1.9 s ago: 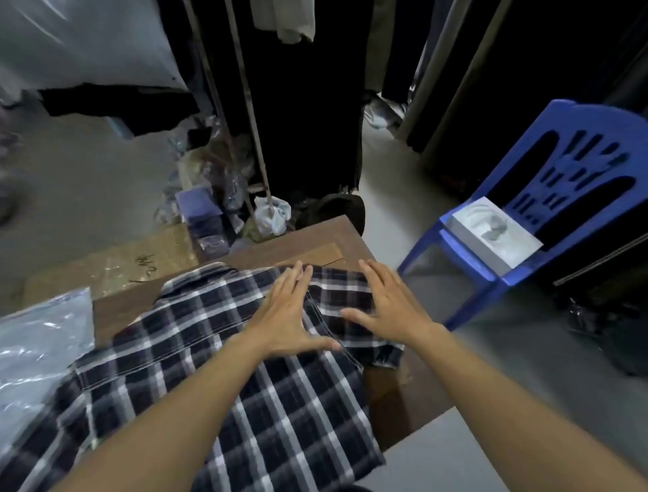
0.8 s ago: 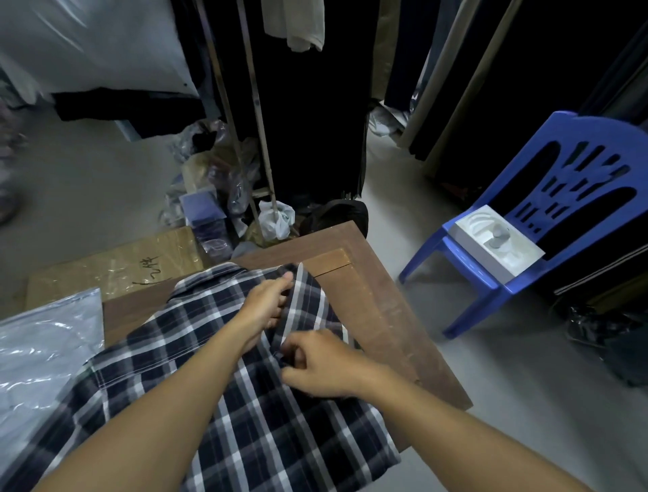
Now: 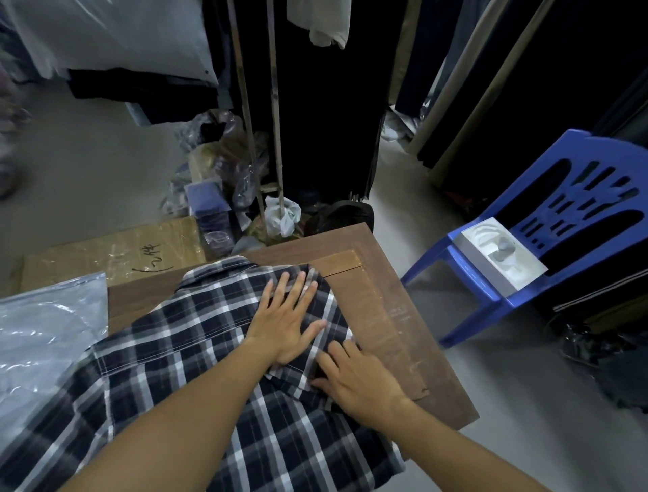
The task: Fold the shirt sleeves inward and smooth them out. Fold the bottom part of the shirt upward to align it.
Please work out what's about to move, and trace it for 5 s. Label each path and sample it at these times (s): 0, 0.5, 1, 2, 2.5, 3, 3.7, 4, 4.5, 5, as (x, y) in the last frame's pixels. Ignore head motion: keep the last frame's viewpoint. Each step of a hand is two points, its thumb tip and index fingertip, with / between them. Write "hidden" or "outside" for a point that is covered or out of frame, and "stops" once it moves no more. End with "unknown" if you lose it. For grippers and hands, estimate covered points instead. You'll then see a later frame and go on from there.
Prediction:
dark plaid shirt: (241, 391) (228, 399) (250, 376) (240, 371) (220, 391) (252, 377) (255, 387) (258, 372) (260, 359) (220, 274)
left hand: (324, 319)/(312, 279) (147, 310)/(136, 307) (150, 283)/(149, 287) (50, 388)/(24, 401) (153, 320)/(146, 331) (174, 383)/(148, 312) (170, 444)/(156, 323) (158, 308)/(138, 293) (143, 300)/(143, 300) (54, 152)/(50, 144)
right hand: (314, 382)/(326, 365) (316, 285)/(322, 274) (335, 257)/(335, 255) (143, 348)/(134, 305) (155, 264)/(157, 289) (219, 315)/(212, 300) (203, 436)/(183, 338) (277, 268)/(277, 257) (334, 257)/(333, 258) (304, 122)/(298, 116)

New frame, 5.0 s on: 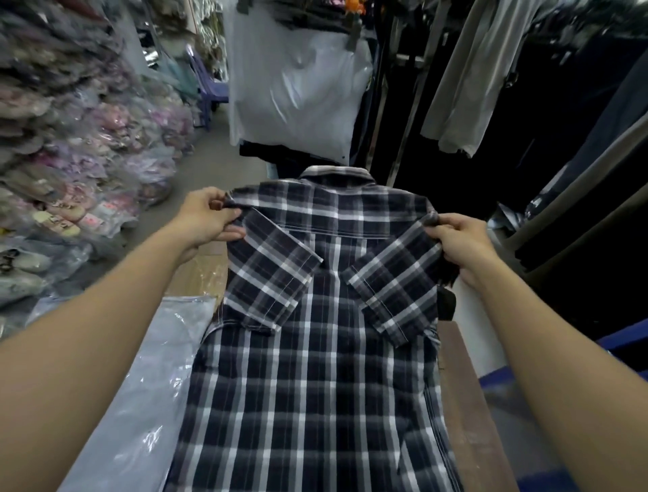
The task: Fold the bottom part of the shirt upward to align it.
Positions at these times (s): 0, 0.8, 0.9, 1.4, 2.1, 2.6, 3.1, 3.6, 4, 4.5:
dark plaid shirt: (324, 345) (317, 452) (319, 458) (311, 485) (308, 484) (316, 461) (320, 449) (314, 446) (313, 478) (347, 476)
left hand: (236, 212)/(236, 208) (216, 380)/(210, 384) (227, 407)/(220, 398) (207, 409)/(224, 408) outside/(214, 482) (225, 345)/(218, 352) (299, 362)/(279, 323) (326, 415)/(308, 360) outside/(306, 404) outside/(333, 405)
right hand: (427, 226)/(423, 219) (429, 361)/(438, 390) (417, 385)/(435, 397) (426, 417)/(421, 416) (423, 446)/(419, 445) (409, 354)/(408, 362) (350, 359)/(359, 324) (328, 396)/(332, 356) (413, 397)/(437, 391) (447, 424)/(459, 428)

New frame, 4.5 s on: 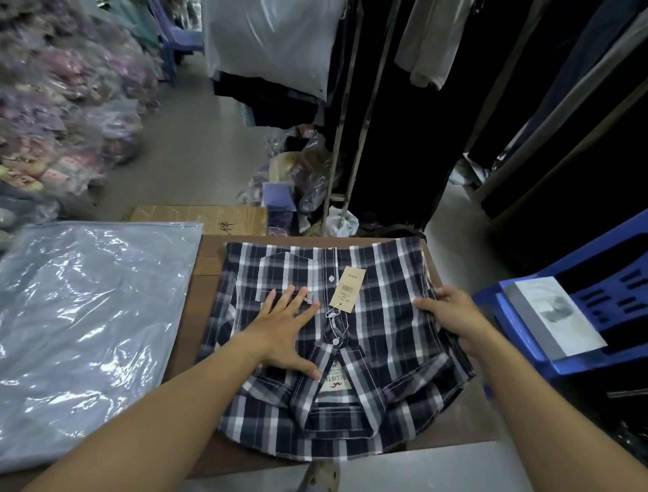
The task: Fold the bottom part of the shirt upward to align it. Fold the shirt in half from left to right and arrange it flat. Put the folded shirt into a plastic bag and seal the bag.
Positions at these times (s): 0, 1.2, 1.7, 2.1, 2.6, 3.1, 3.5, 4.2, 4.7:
dark plaid shirt: (332, 345) (296, 341) (295, 337) (296, 347) (290, 347) (296, 348) (351, 320) (378, 298) (378, 298)
clear plastic zip bag: (86, 330) (86, 330) (86, 330) (86, 330) (86, 330) (86, 330) (86, 330) (86, 330) (63, 335)
left hand: (323, 376)/(319, 299) (237, 291)/(232, 276) (282, 295)/(267, 262) (282, 295)/(267, 263) (281, 280)/(268, 262) (255, 250)/(254, 252) (276, 308)/(267, 307) (221, 251)/(208, 264) (164, 293)/(137, 264)
right hand: (414, 298)/(423, 300) (288, 279)/(292, 251) (294, 276)/(304, 248) (296, 299)/(305, 266) (312, 339)/(321, 312) (340, 330)/(343, 323) (387, 268)/(373, 257) (314, 247)/(308, 239) (160, 235)/(161, 223)

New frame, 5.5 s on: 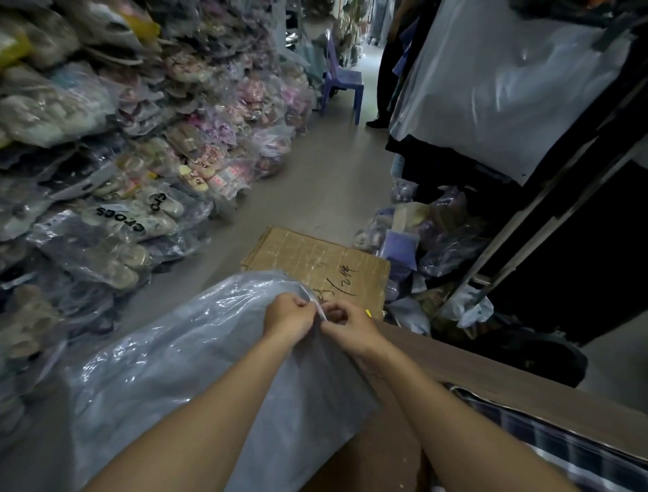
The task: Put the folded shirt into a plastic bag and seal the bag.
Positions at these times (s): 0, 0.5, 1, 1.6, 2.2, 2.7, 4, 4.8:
dark plaid shirt: (547, 451) (547, 451) (547, 451) (547, 451) (547, 451) (545, 484) (438, 422) (398, 428)
clear plastic zip bag: (218, 391) (249, 403) (269, 435) (336, 414) (329, 420) (327, 419) (284, 433) (294, 425)
left hand: (316, 306)/(312, 317) (353, 323)/(349, 338) (360, 333)/(355, 327) (357, 288)/(351, 287) (338, 331)/(336, 330) (361, 367)/(359, 370) (377, 386)/(379, 392) (386, 387)/(386, 397)
right hand: (324, 329)/(317, 316) (350, 338)/(356, 325) (376, 345)/(383, 356) (399, 376)/(398, 392) (396, 381)/(406, 387) (464, 479)/(434, 449) (361, 391)/(349, 385) (426, 392)/(429, 375)

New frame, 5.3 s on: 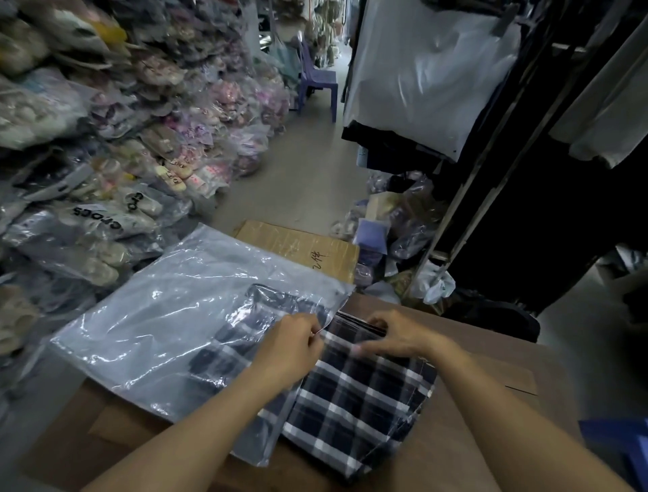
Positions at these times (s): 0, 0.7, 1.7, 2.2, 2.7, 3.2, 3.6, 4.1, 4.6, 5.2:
dark plaid shirt: (314, 373) (266, 352) (216, 329) (267, 347) (285, 342) (300, 335) (319, 333) (325, 338) (315, 339) (361, 350)
clear plastic zip bag: (208, 333) (207, 335) (219, 341) (264, 353) (283, 346) (293, 346) (312, 342) (323, 348) (318, 351) (366, 362)
left hand: (318, 333)/(321, 334) (321, 329)/(324, 331) (327, 340)/(333, 336) (398, 366)/(390, 368) (406, 289)/(407, 292) (413, 264)/(410, 268) (422, 256)/(420, 260) (432, 257)/(430, 261) (406, 287)/(403, 266) (354, 353)/(339, 289)
right hand: (351, 348)/(361, 325) (342, 320)/(358, 317) (316, 345)/(310, 350) (398, 310)/(390, 323) (403, 293)/(401, 306) (393, 325)/(399, 343) (402, 409)/(408, 418) outside (394, 343)/(404, 344) (391, 364)/(420, 327)

